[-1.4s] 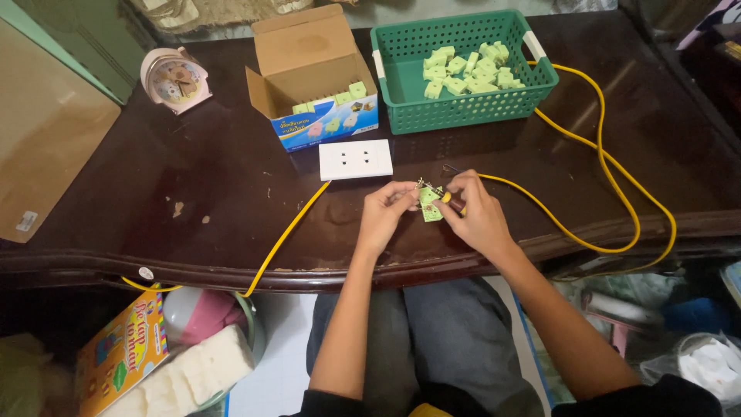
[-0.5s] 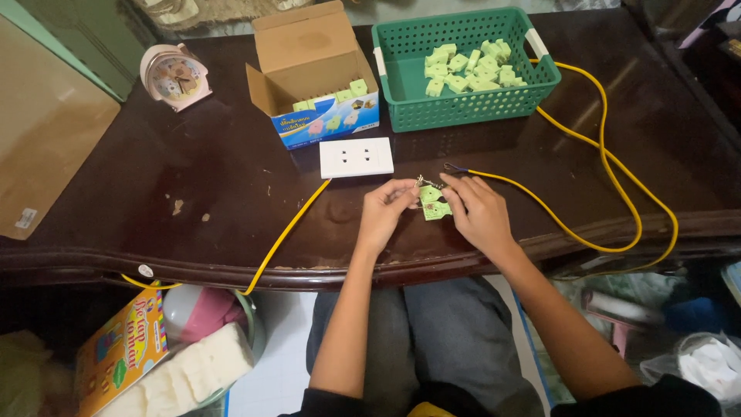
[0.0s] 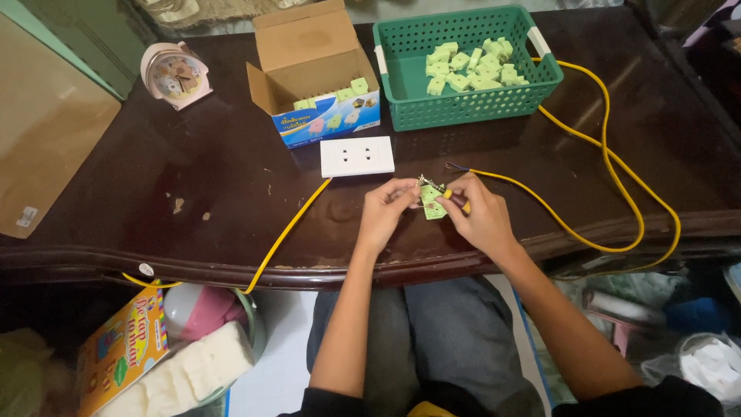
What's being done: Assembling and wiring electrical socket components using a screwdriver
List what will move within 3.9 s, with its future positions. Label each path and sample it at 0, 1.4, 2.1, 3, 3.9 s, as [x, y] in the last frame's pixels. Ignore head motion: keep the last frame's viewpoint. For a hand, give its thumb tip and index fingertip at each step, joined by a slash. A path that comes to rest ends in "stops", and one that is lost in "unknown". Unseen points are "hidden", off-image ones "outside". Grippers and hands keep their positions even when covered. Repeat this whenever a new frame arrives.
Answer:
red and yellow screwdriver: [452, 197] [445, 191] [449, 196] [464, 188] [462, 188]
small metal plug prong: [420, 182] [420, 181] [420, 182] [421, 202] [422, 207]
left hand: [419, 193]/[419, 181] [419, 192]/[418, 182] [418, 193]/[418, 182] [422, 203]/[421, 196] [419, 216]/[424, 219]
right hand: [438, 200]/[450, 188] [444, 191]/[442, 183] [437, 199]/[445, 189] [446, 191]/[458, 181] [448, 186]/[461, 179]

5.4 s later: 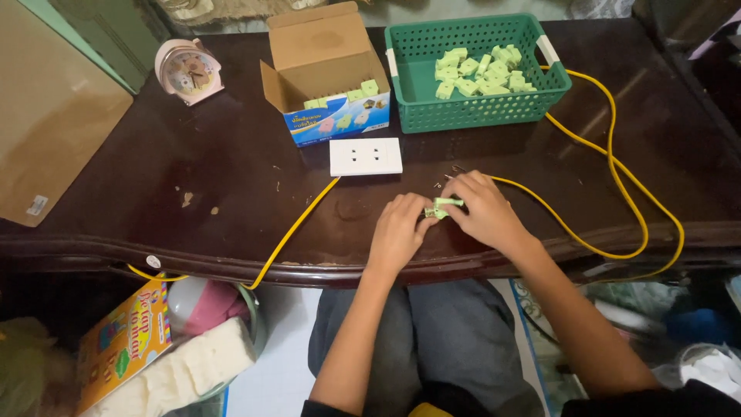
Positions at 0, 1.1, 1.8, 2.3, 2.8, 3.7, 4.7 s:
light green electrical plug: [441, 207] [438, 210] [437, 207] [455, 199] [440, 193] [426, 178] [396, 176]
left hand: [436, 221]/[430, 211] [419, 193]/[416, 189] [416, 194]/[419, 192] [444, 203]/[439, 192] [432, 201]/[423, 202] [430, 193]/[426, 179] [394, 181]/[394, 172]
right hand: [445, 208]/[445, 199] [438, 219]/[434, 209] [433, 217]/[436, 209] [456, 207]/[460, 190] [438, 196]/[442, 187] [432, 191]/[427, 176] [439, 202]/[447, 199]

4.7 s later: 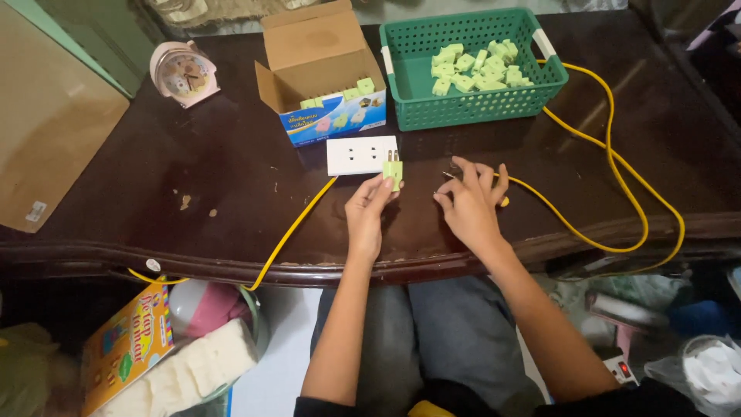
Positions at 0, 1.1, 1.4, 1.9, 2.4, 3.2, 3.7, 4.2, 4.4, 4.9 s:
red and yellow screwdriver: [477, 189] [477, 189] [467, 182] [419, 195] [414, 193] [419, 195] [424, 199] [422, 201] [417, 195] [421, 199]
right hand: [436, 199]/[444, 196] [404, 174]/[422, 157] [461, 191]/[475, 181] [411, 203]/[423, 188] [414, 195]/[418, 193] [420, 197]/[419, 204] [415, 209]/[427, 197] [424, 187]/[416, 196] [417, 193]/[425, 184] [420, 190]/[419, 199]

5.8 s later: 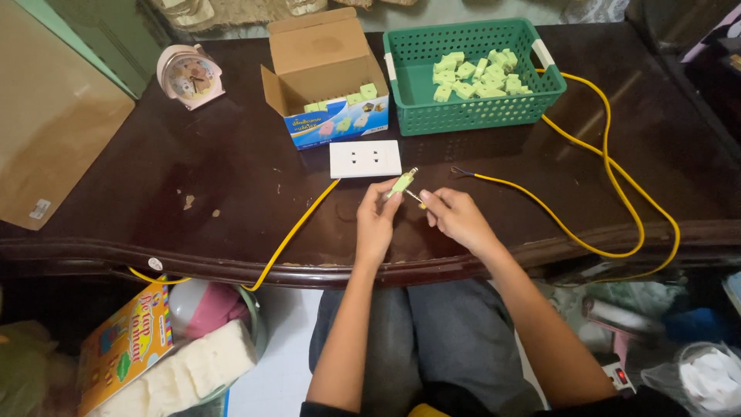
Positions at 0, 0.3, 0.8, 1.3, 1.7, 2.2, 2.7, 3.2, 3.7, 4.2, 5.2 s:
red and yellow screwdriver: [424, 205] [429, 210] [427, 205] [435, 221] [420, 203] [426, 221] [438, 193] [446, 190] [453, 187] stops
light green electrical plug: [403, 183] [404, 183] [403, 183] [407, 183] [401, 182] [401, 184] [411, 192] [423, 205] [372, 91] [343, 87] [353, 98]
left hand: [398, 192]/[398, 179] [399, 193]/[399, 180] [399, 194]/[398, 180] [400, 193]/[402, 178] [394, 193]/[395, 177] [394, 194]/[395, 178] [405, 196]/[406, 175] [432, 224]/[418, 191] [386, 119]/[362, 79] [341, 100]/[341, 83] [407, 38]/[418, 32]
right hand: [424, 195]/[425, 213] [421, 189]/[430, 217] [419, 210]/[430, 209] [416, 202]/[417, 216] [414, 206]/[419, 210] [416, 192]/[423, 226] [422, 192]/[422, 201] [427, 194]/[426, 198] [437, 187]/[431, 189] stops

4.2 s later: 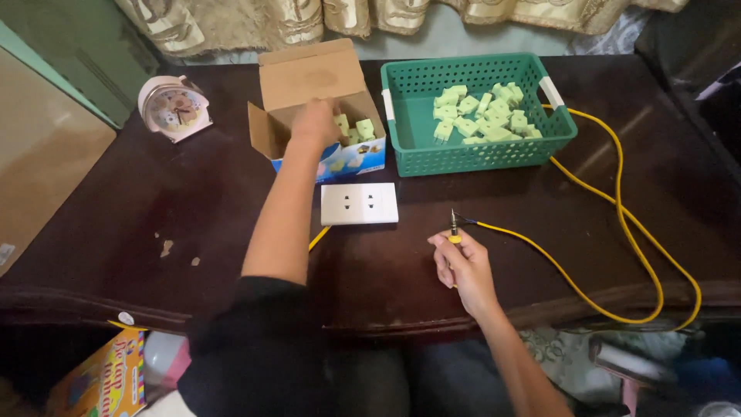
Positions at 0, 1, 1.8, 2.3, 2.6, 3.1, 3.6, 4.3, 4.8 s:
red and yellow screwdriver: [455, 239] [455, 240] [457, 240] [453, 234] [444, 228] [431, 239] [423, 244] [419, 242] [411, 243]
light green electrical plug: [443, 130] [443, 130] [448, 134] [430, 147] [420, 251] [408, 262] stops
left hand: [338, 137]/[339, 119] [408, 81]/[418, 74] [444, 134]/[442, 128] [437, 176]/[435, 133] [421, 266]/[421, 232] [409, 276]/[403, 247] stops
right hand: [438, 240]/[430, 240] [439, 240]/[432, 245] [442, 239]/[433, 242] [441, 235]/[432, 226] [447, 241]/[452, 217] [437, 223]/[451, 210] [422, 231]/[434, 219] [421, 229]/[426, 212] [417, 234]/[405, 206]

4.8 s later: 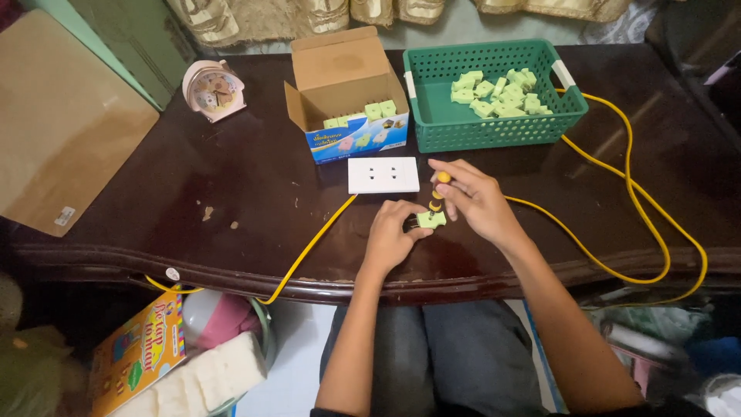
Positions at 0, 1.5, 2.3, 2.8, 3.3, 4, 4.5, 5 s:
right hand: [443, 188]/[432, 162] [438, 180]/[438, 171] [447, 173]/[431, 160] [444, 172]/[427, 167] [440, 175]/[435, 174] [434, 183]/[434, 176] [437, 185]/[445, 177] [435, 188]/[447, 174]

